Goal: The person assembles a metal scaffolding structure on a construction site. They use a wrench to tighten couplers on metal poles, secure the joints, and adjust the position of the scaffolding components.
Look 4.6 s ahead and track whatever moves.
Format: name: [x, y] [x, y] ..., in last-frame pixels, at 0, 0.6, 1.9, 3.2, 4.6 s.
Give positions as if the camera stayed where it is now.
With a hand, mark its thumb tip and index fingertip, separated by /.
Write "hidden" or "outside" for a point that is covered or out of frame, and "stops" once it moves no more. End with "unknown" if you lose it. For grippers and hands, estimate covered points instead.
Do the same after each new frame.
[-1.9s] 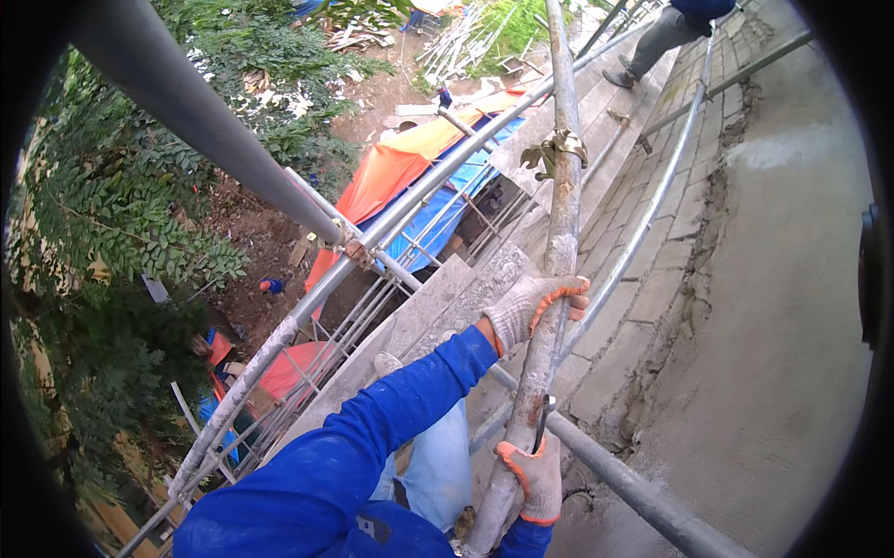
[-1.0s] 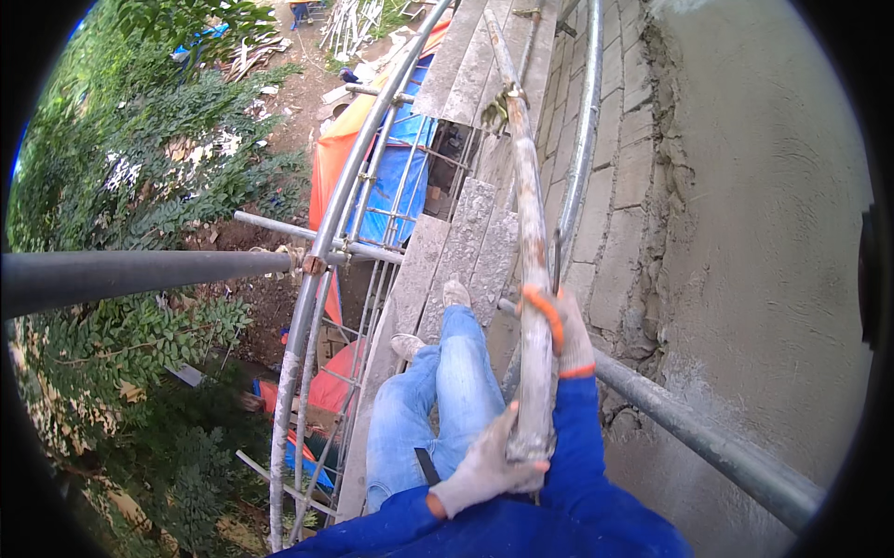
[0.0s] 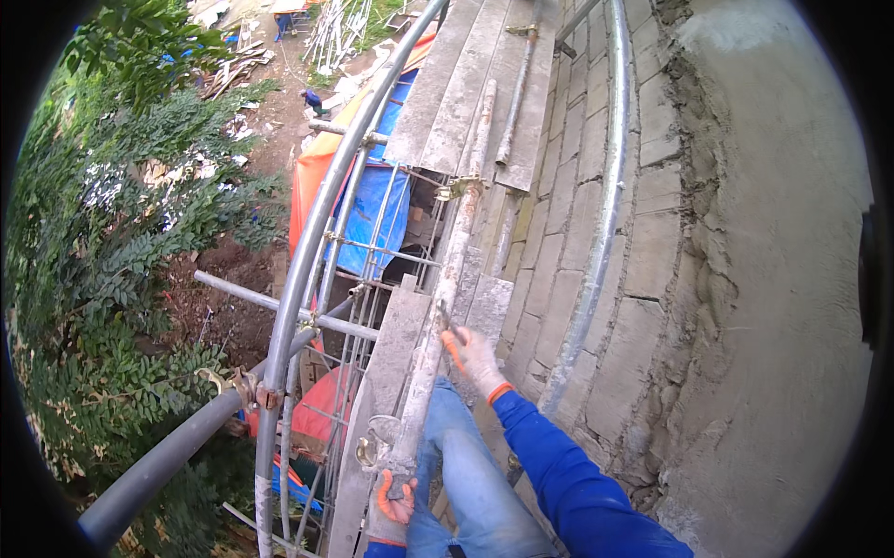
cement-stained scaffold pipe with clamps: [453, 268] [487, 167] [496, 103] [473, 93] [473, 93]
metal wrench: [450, 324] [633, 167] [634, 168] hidden [384, 419]
left hand: [380, 479]/[391, 471] [414, 302]/[418, 299] [460, 173]/[461, 173] [294, 472]/[273, 466] [226, 388]/[232, 383]
right hand: [444, 336]/[451, 339] [622, 176]/[629, 177] [609, 173]/[619, 172] [622, 171]/[634, 170] [388, 437]/[386, 434]

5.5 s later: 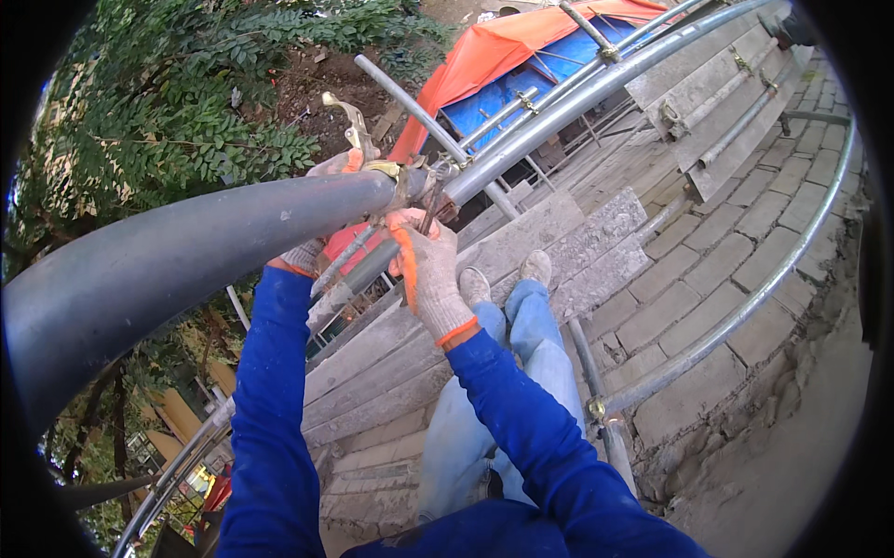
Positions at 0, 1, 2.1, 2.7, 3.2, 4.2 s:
metal wrench: [429, 216] [439, 160] [457, 151] [462, 178] [422, 165] [478, 288]
brass-colored scaffold coupler: [384, 167] [390, 196] [390, 185] [390, 187] [385, 189] [309, 282]
left hand: [358, 154]/[374, 172] [354, 189]/[367, 179] [344, 195]/[354, 181] [346, 199]/[355, 181] [345, 194]/[355, 179] [296, 285]/[311, 266]
right hand: [393, 216]/[394, 217] [408, 198]/[412, 197] [412, 195]/[411, 189] [415, 206]/[418, 201] [400, 203]/[404, 199] [454, 304]/[453, 299]

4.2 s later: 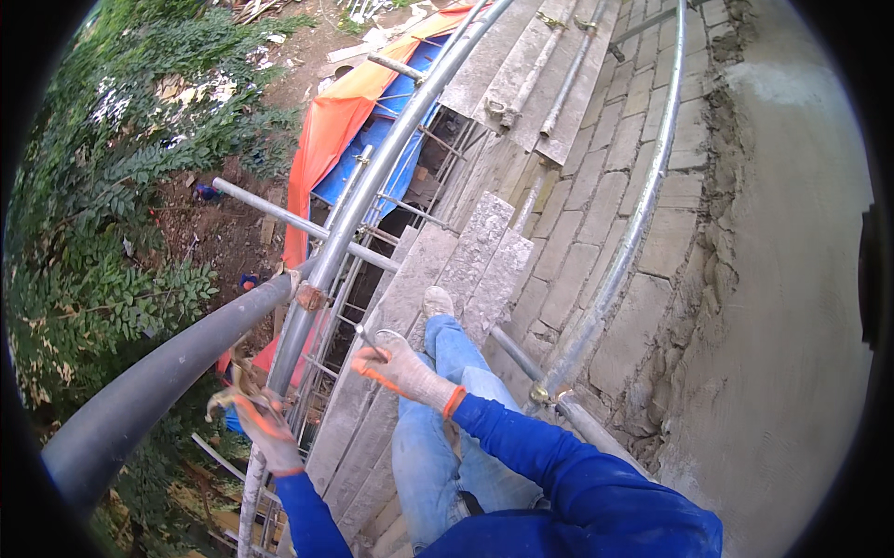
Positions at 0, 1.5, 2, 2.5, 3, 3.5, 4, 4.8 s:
metal wrench: [372, 345] [588, 96] [530, 111] [435, 147] [303, 216] hidden hidden [272, 261]
brass-colored scaffold coupler: [244, 395] [557, 113] [543, 74] stops
left hand: [233, 401]/[239, 381] [101, 427]/[85, 399] [108, 464]/[96, 446] [114, 407]/[91, 399] [124, 398]/[88, 374] [114, 413]/[125, 381] [162, 403]/[103, 367] [273, 261]/[282, 260]
right hand: [357, 366]/[358, 362] [577, 98]/[576, 109] [482, 320]/[485, 331] [503, 297]/[501, 295] [334, 205]/[324, 199] [283, 227]/[285, 225] [268, 263]/[271, 262] [290, 251]/[290, 249]

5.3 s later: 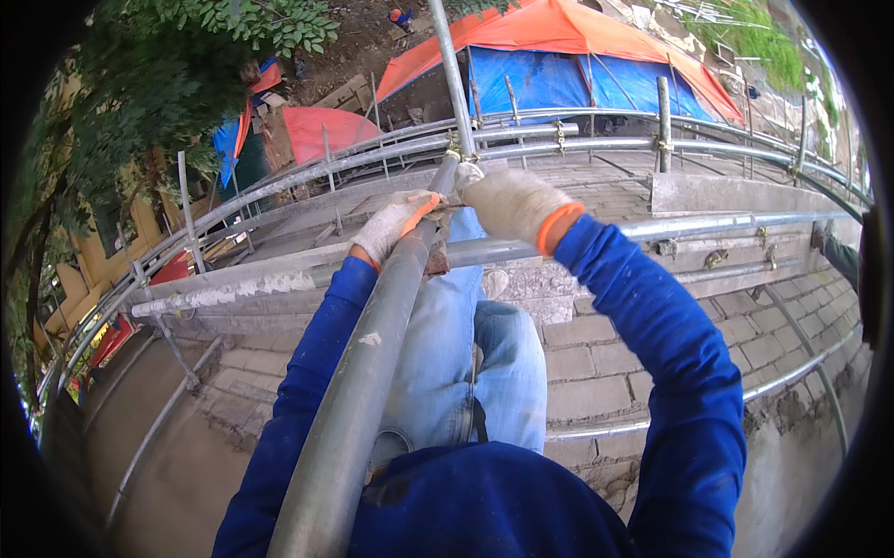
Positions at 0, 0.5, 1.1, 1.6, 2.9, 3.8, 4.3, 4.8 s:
metal wrench: [454, 206] [465, 204] [471, 195] hidden hidden hidden [341, 215] [412, 216]
left hand: [439, 202]/[445, 206] [439, 203]/[443, 208] [440, 204]/[436, 212] [433, 202]/[413, 206] [432, 205]/[431, 197] [421, 190]/[418, 187] [421, 227]/[426, 227] [413, 207]/[421, 207]
right hand: [486, 206]/[482, 205] [513, 215]/[510, 208] [489, 188]/[500, 178] [470, 182]/[460, 169] [329, 253]/[332, 250] [421, 190]/[426, 189] [350, 218]/[355, 214] [434, 228]/[423, 219]

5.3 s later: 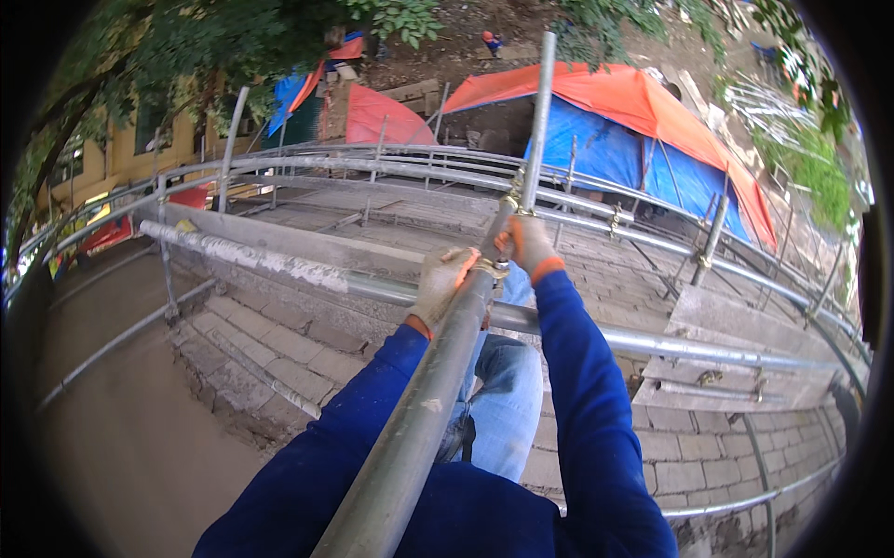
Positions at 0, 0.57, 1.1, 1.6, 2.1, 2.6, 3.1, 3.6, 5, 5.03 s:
metal wrench: [501, 251] [501, 250] [500, 250] [506, 235] [498, 241] [513, 244] [564, 254] [555, 245] [524, 253] [520, 250]
left hand: [478, 257]/[479, 261] [456, 262]/[468, 257] [476, 259]/[478, 259] [466, 262]/[477, 263] [464, 279]/[471, 252] [470, 272]/[480, 251] [488, 252]/[501, 243] [497, 250]/[508, 249] [499, 250]/[497, 258] [501, 251]/[496, 258]
right hand: [508, 221]/[509, 225] [447, 284]/[442, 272] [529, 207]/[519, 209] [494, 240]/[509, 240] [493, 267]/[503, 259] [497, 267]/[502, 259] [592, 193]/[564, 193] [632, 237]/[598, 214] [553, 238]/[549, 234] [541, 229]/[536, 226]

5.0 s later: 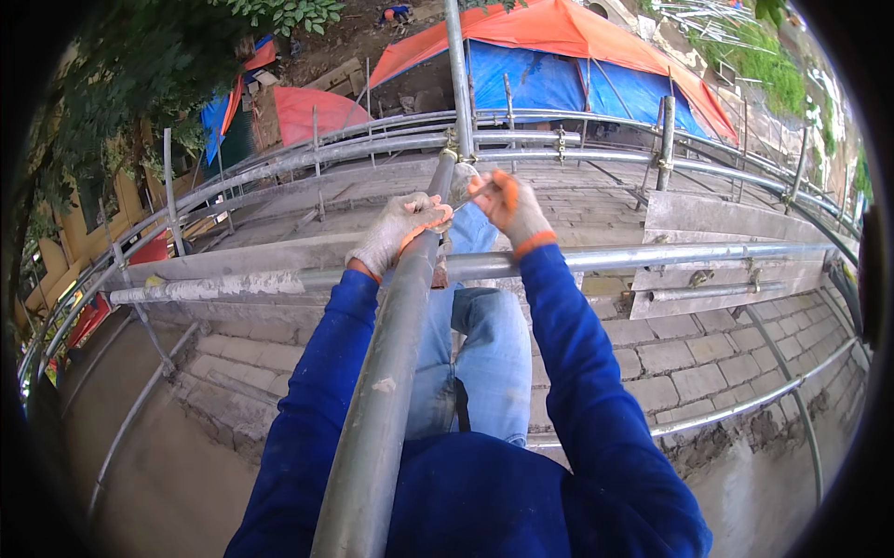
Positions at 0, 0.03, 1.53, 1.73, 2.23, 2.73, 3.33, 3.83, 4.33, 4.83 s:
metal wrench: [468, 198] [464, 196] [466, 205] [439, 204] [438, 204] [436, 205] [434, 201] [431, 197] [500, 174] [448, 185]
left hand: [438, 203]/[439, 211] [439, 203]/[439, 212] [422, 211]/[438, 213] [417, 211]/[431, 214] [403, 230]/[417, 221] [415, 218]/[429, 219] [408, 229]/[419, 217] [405, 224]/[415, 213] [405, 219]/[419, 212] [425, 235]/[421, 214]
right hand: [493, 174]/[488, 172] [479, 170]/[473, 168] [505, 159]/[488, 156] [438, 163]/[436, 172] [379, 261]/[375, 248] [427, 166]/[425, 174] [423, 249]/[416, 243] [410, 159]/[409, 169] [503, 122]/[467, 127] [435, 201]/[440, 199]

